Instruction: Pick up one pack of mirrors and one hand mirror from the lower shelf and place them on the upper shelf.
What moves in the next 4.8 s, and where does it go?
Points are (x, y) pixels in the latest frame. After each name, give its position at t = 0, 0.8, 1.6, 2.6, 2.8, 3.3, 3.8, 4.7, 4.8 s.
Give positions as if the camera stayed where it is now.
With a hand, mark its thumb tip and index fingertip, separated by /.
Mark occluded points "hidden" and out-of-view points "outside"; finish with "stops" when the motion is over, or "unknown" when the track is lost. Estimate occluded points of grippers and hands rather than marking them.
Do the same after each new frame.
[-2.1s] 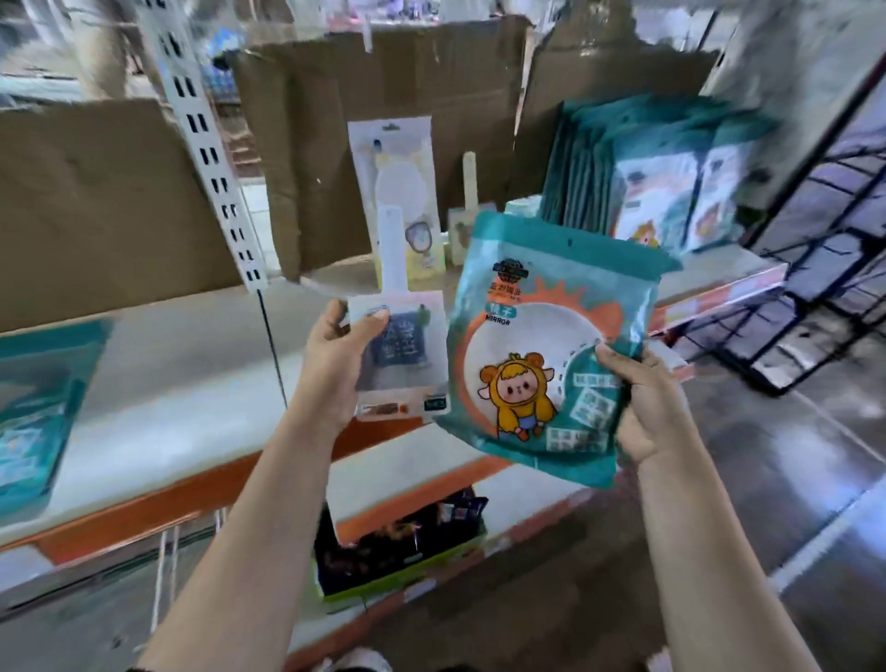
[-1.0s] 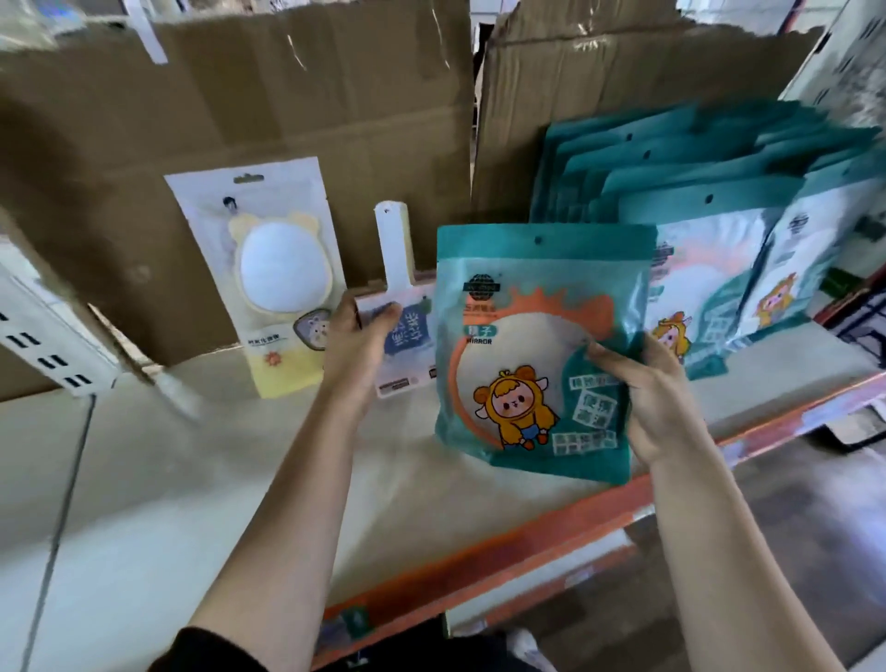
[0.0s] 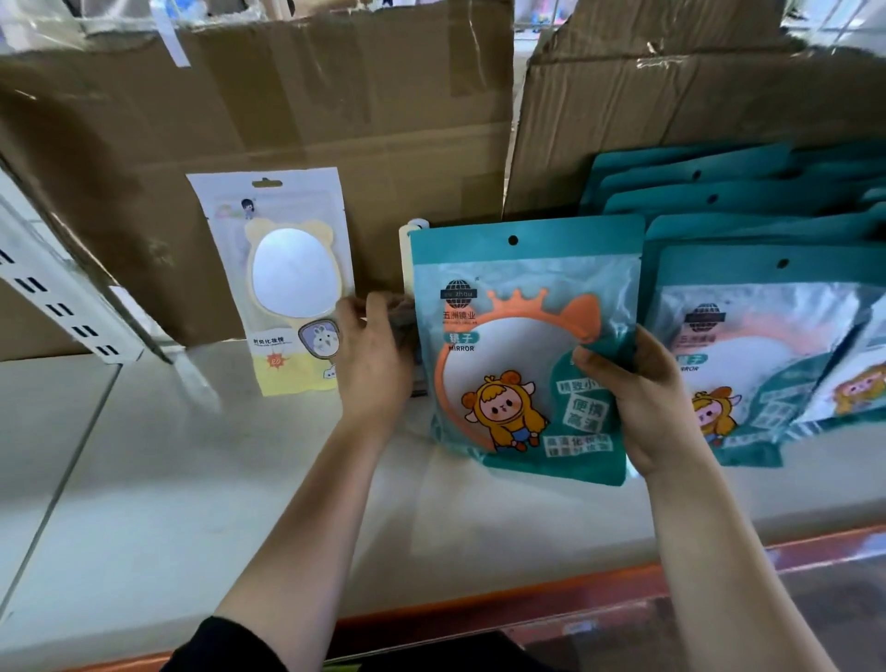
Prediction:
pale blue square hand mirror: (411, 339) (477, 304) stops
teal pack with orange mirror: (526, 346) (646, 343) (856, 327) (877, 359) stops
left hand: (400, 338)/(390, 304) (614, 379)/(593, 331) outside/(867, 328) (657, 531)/(598, 453) (517, 635)/(432, 560) outside outside unknown
right hand: (570, 354)/(583, 328) (776, 385)/(760, 360) outside (715, 500)/(741, 416) (568, 594)/(589, 481) outside outside outside outside

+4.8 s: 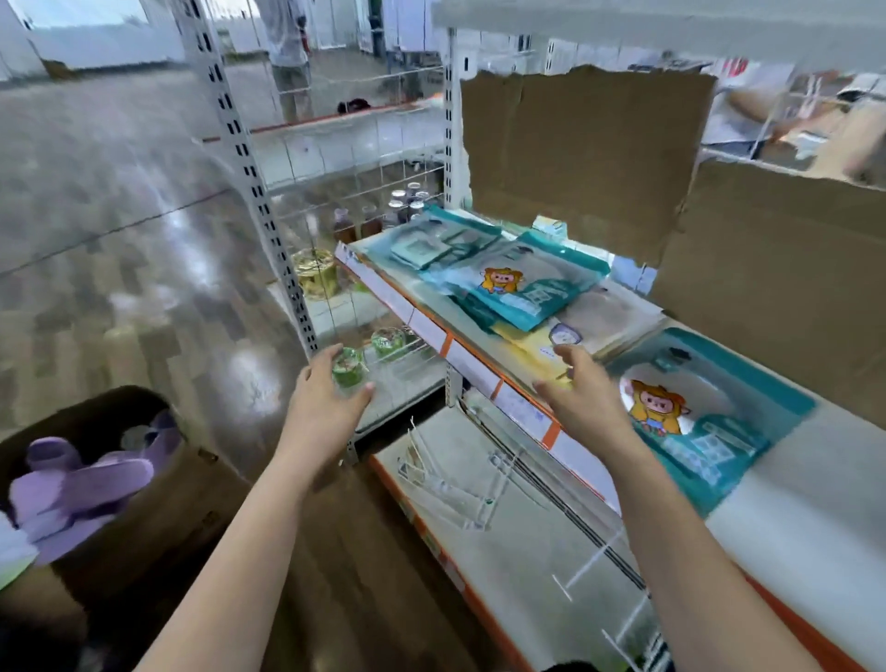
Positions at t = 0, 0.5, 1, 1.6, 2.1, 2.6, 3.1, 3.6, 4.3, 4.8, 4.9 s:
teal pack with white mirror: (523, 277) (523, 277) (523, 277) (540, 311) (545, 318) (543, 311) (539, 303) (627, 321) outside outside outside
white-yellow pack with beige hand mirror: (581, 327) (581, 327) (581, 327) (590, 328) (586, 318) (586, 336) (578, 332) (677, 412) outside outside outside
left hand: (373, 378)/(341, 339) (411, 303)/(395, 277) (487, 245)/(478, 232) (520, 254)/(505, 242) (515, 265)/(508, 250) (507, 239)/(508, 239) (513, 229)/(514, 231) (592, 245)/(598, 237) outside outside outside
right hand: (536, 379)/(553, 344) (518, 320)/(533, 304) (554, 297)/(575, 288) (567, 301)/(619, 310) (555, 303)/(592, 294) (603, 321)/(595, 334) (569, 309)/(575, 310) (687, 396)/(687, 394) outside unknown

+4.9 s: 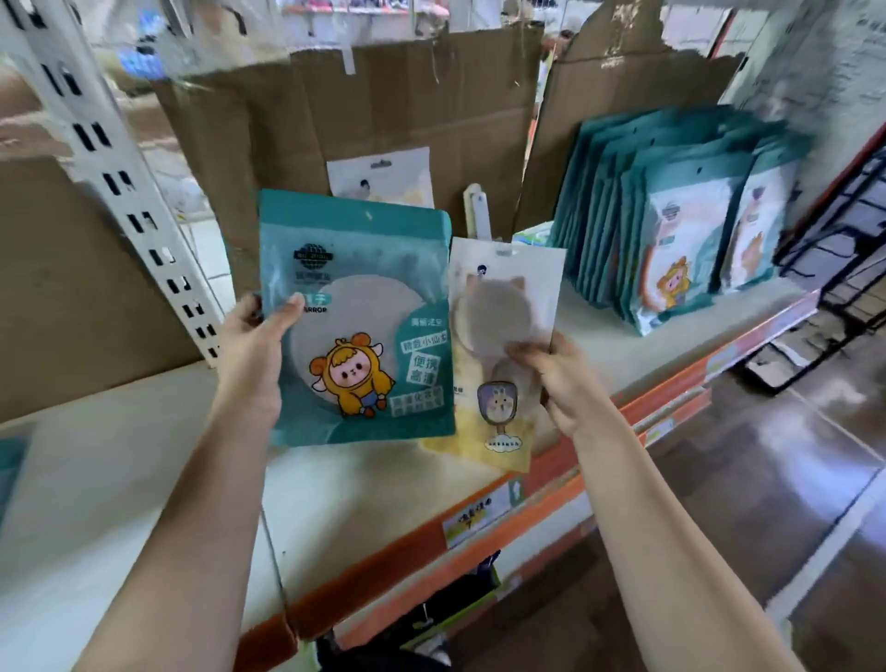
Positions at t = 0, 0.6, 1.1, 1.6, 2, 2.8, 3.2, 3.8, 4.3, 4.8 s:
teal pack with white mirror: (360, 321) (326, 282) (322, 312) (306, 325) (352, 314) (648, 225) (693, 224) (695, 213) (698, 217) (716, 237)
white-yellow pack with beige hand mirror: (498, 353) (444, 260) (397, 258) (379, 257) (369, 285) stops
left hand: (300, 291)/(292, 284) (265, 272)/(253, 259) (261, 313)/(251, 303) (246, 327)/(241, 314) (305, 317)/(296, 295) (656, 208)/(650, 206) (712, 207)/(691, 206) (713, 217)/(696, 202) (715, 221)/(696, 206) (719, 225)/(711, 201)
right hand: (502, 349)/(505, 331) (440, 257)/(439, 238) (404, 241)/(417, 243) (403, 255)/(420, 235) (427, 289)/(428, 293) (706, 223)/(719, 219) (743, 222)/(739, 217) (742, 224)/(740, 215) (739, 226)/(743, 211) (727, 216)/(728, 183)

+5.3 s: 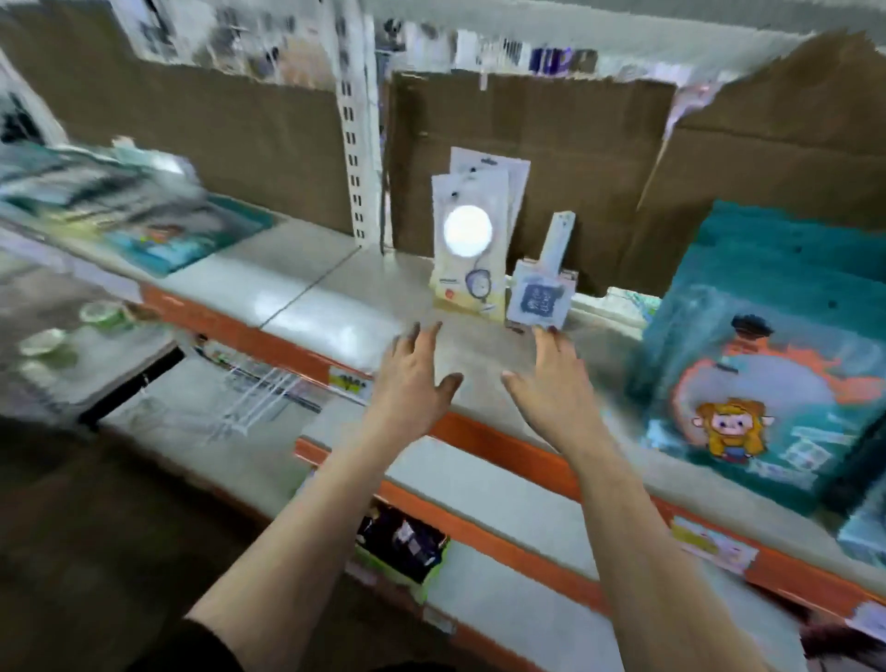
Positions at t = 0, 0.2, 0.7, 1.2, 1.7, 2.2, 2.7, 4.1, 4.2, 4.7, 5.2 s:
teal pack with orange mirror: hidden (26, 212) (26, 212) (26, 212) (26, 212) (26, 212) (26, 212) (9, 230) outside outside (3, 223)
left hand: (456, 366)/(432, 311) (295, 372)/(269, 323) outside outside outside outside outside outside outside outside outside
right hand: (504, 368)/(532, 315) (387, 366)/(412, 320) (149, 357)/(169, 323) (59, 291)/(71, 268) outside outside outside outside outside outside outside

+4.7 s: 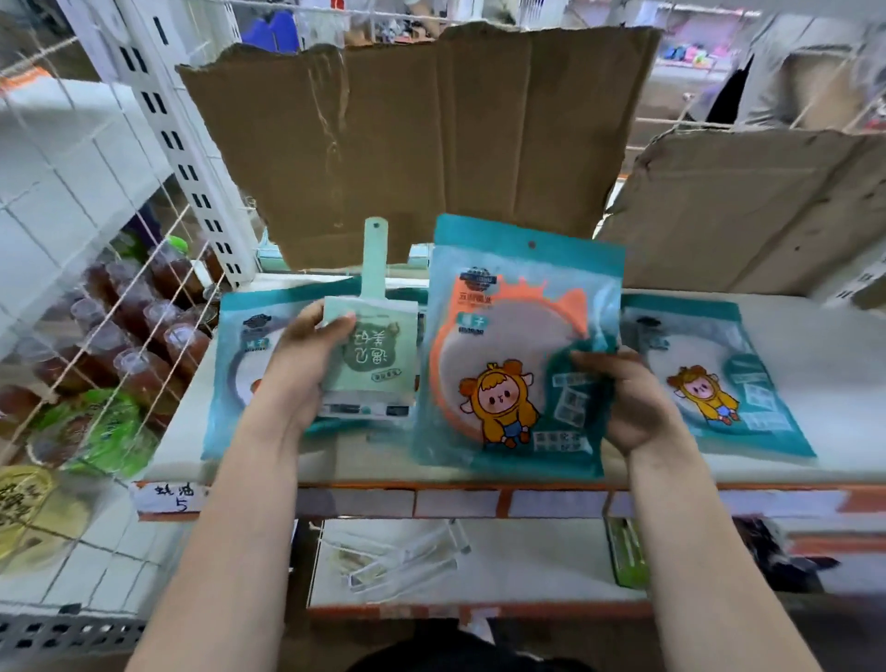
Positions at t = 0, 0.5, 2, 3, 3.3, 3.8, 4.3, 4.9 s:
mint green square hand mirror: (370, 346) (554, 352) outside outside outside outside stops
teal pack with orange mirror: (516, 349) (742, 405) outside outside outside outside outside outside
left hand: (356, 318)/(363, 314) (564, 320)/(561, 311) outside outside outside outside outside outside
right hand: (562, 357)/(563, 341) (790, 434)/(805, 426) outside outside outside outside outside outside

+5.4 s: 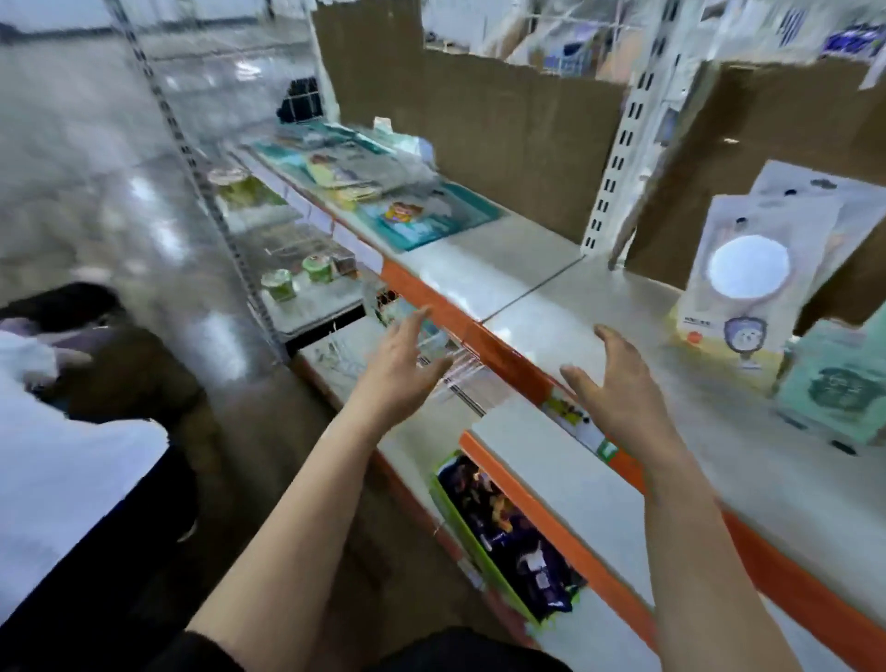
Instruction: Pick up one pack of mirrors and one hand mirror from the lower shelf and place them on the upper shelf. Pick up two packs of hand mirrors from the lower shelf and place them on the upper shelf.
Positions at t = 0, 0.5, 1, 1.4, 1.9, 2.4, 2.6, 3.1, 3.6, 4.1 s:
white-yellow pack with green hand mirror: (357, 169) (357, 169) (357, 169) (357, 169) (357, 169) (357, 169) (357, 169) (329, 209) (332, 205) (325, 194)
left hand: (450, 354)/(430, 305) (267, 327)/(246, 293) (238, 275)/(219, 252) (215, 251)/(198, 233) (186, 207)/(181, 187) (247, 178)/(248, 163) (272, 170)/(273, 160) (312, 179)/(317, 156) (315, 167)/(310, 168) (303, 157)/(303, 156)
right hand: (562, 367)/(595, 325) (387, 312)/(409, 287) (342, 244)/(355, 231) (317, 222)/(327, 215) (282, 208)/(302, 201) (314, 185)/(333, 187) (321, 180)/(342, 177) (329, 185)/(349, 183) (345, 185)/(345, 186) (335, 171)/(344, 177)

